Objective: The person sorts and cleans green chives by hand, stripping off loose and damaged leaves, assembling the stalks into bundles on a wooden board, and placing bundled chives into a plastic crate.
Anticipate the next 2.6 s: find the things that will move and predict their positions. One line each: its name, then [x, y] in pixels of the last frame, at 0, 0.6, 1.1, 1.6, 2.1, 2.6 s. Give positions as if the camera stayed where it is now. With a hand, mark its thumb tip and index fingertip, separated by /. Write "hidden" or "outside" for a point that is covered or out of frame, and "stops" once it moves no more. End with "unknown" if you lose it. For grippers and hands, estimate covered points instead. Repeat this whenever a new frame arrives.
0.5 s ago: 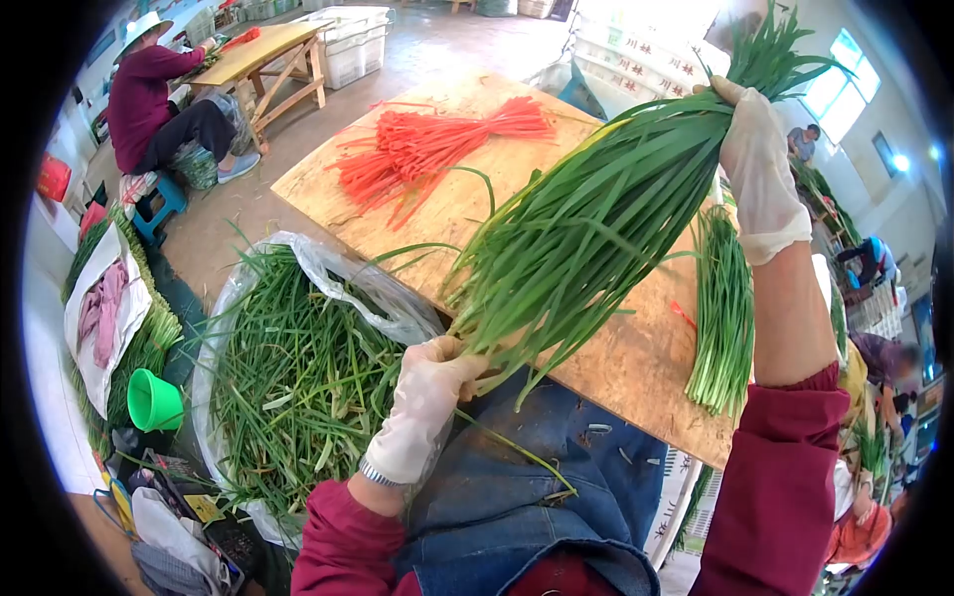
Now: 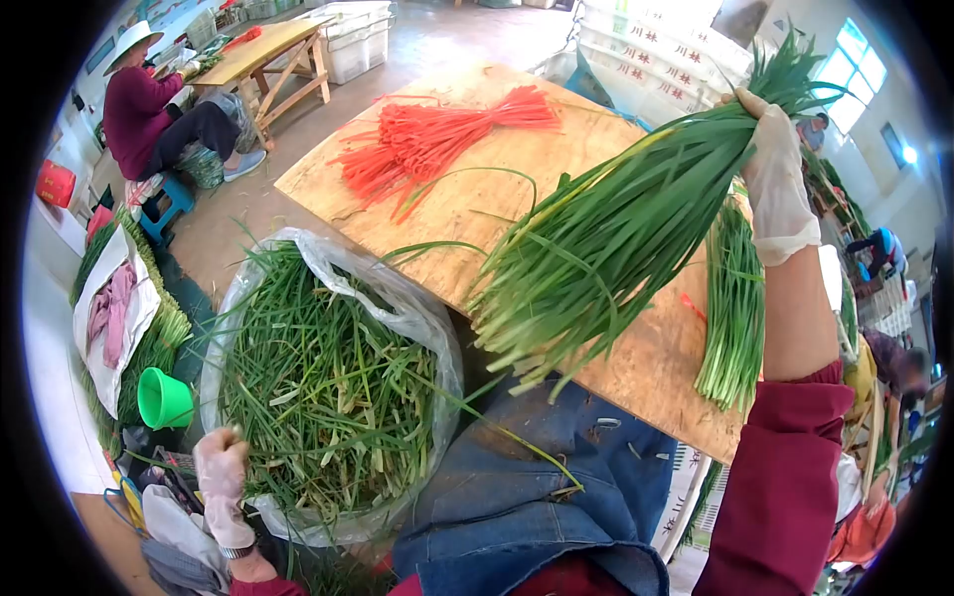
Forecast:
large bunch of green chives: [629, 221] [650, 253] [658, 274] [661, 283] stops
left hand: [241, 446]/[240, 448] [444, 316]/[461, 289] [457, 374]/[471, 361] [493, 373]/[487, 348] [460, 350]/[469, 351] [406, 414]/[396, 395]
right hand: [744, 87]/[731, 93] [781, 116]/[766, 112] [800, 155]/[781, 138] [797, 164]/[781, 148] [792, 171]/[777, 161] [775, 165]/[764, 159]

